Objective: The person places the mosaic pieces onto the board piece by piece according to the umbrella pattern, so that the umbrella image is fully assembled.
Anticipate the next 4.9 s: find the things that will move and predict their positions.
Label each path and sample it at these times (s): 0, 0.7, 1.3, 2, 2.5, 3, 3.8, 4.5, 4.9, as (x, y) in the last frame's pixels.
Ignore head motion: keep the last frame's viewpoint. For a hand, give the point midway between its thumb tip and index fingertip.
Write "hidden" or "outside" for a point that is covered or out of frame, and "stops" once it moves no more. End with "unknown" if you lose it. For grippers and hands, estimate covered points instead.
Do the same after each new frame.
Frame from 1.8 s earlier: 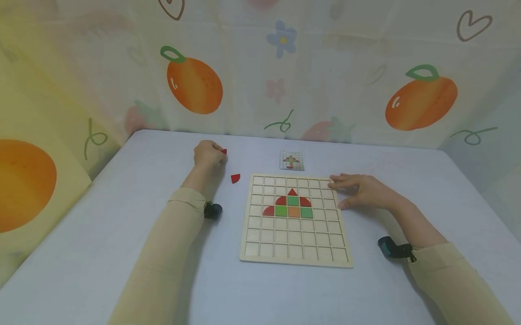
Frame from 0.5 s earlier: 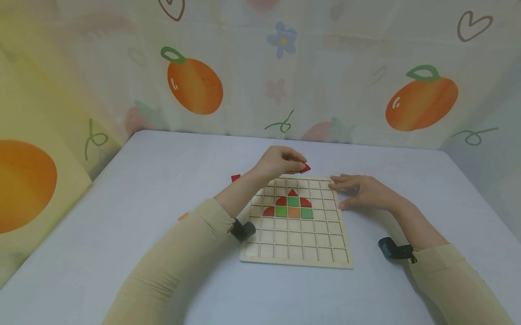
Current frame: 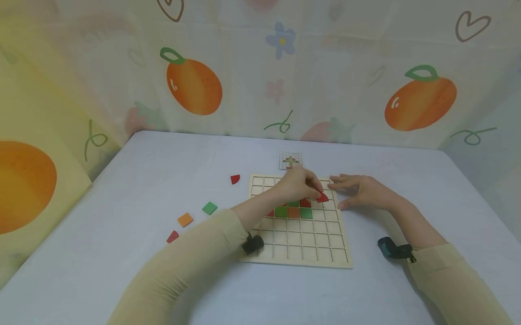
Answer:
red quarter-circle mosaic piece: (322, 198) (319, 214) stops
left hand: (316, 195) (314, 210) (313, 211) (313, 210) (309, 189) (250, 180) (208, 205) (205, 206) (209, 205)

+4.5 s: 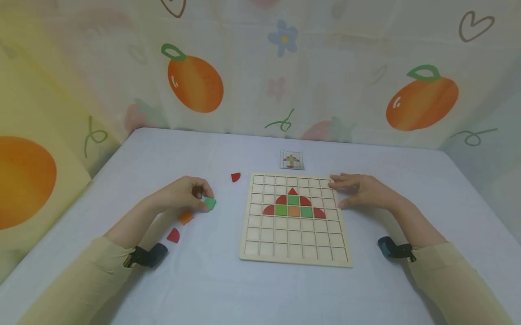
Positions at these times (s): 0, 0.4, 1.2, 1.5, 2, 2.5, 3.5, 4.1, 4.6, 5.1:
green square mosaic piece: (209, 204) (214, 205) (253, 209) (269, 213) (288, 218) (294, 223) stops
left hand: (206, 204) (210, 203) (247, 205) (263, 208) (281, 213) (288, 219) (289, 220) (288, 221) (261, 195) (202, 191)

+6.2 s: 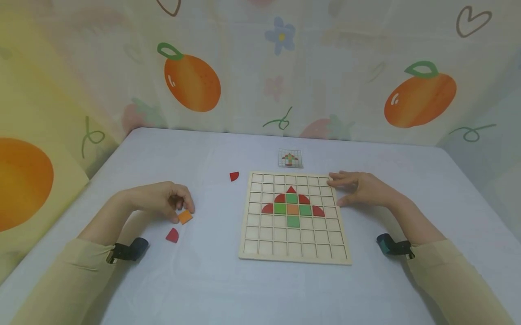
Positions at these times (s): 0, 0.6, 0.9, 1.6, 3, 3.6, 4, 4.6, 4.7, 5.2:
orange square mosaic piece: (185, 217) (185, 215) (187, 212) (214, 203) (294, 231) stops
left hand: (182, 217) (180, 214) (183, 212) (209, 201) (287, 226) (289, 231) (289, 232) (288, 231) (288, 229) (261, 185)

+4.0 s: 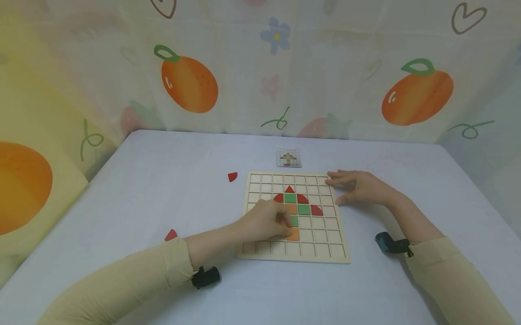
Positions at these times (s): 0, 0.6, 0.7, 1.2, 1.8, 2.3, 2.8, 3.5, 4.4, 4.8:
red quarter-circle mosaic piece: (232, 177) (232, 177) (232, 177) (232, 177) (232, 177) (233, 175) (232, 176) (236, 173) (279, 199) (294, 225)
left hand: (287, 231) (286, 230) (286, 228) (259, 185) (233, 167) (228, 176) (228, 178) (231, 172) (273, 199) (287, 223)

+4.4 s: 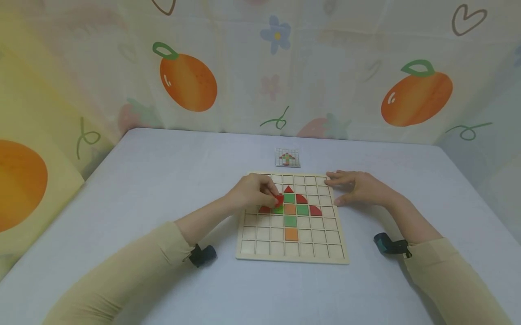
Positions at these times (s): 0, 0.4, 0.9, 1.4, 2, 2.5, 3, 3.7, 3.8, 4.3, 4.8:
red quarter-circle mosaic piece: (278, 200) (293, 225) (294, 240) (293, 247) stops
left hand: (272, 199) (286, 223) (288, 236) (285, 243) (284, 244) (283, 244) (278, 233) (222, 213) (210, 215) (174, 231) (172, 234)

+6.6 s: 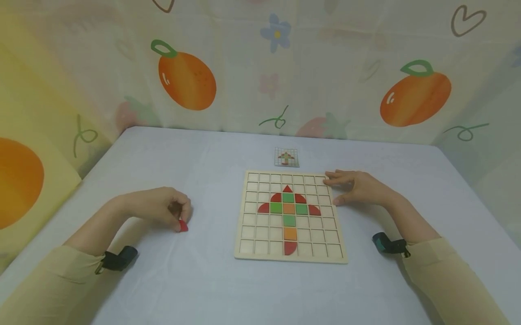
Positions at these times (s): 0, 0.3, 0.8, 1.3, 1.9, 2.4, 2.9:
red quarter-circle mosaic piece: (183, 226) (197, 215) (236, 209) (261, 222) (276, 244) (277, 248) (278, 249)
left hand: (178, 225) (197, 215) (235, 208) (257, 217) (271, 238) (273, 244) (272, 246)

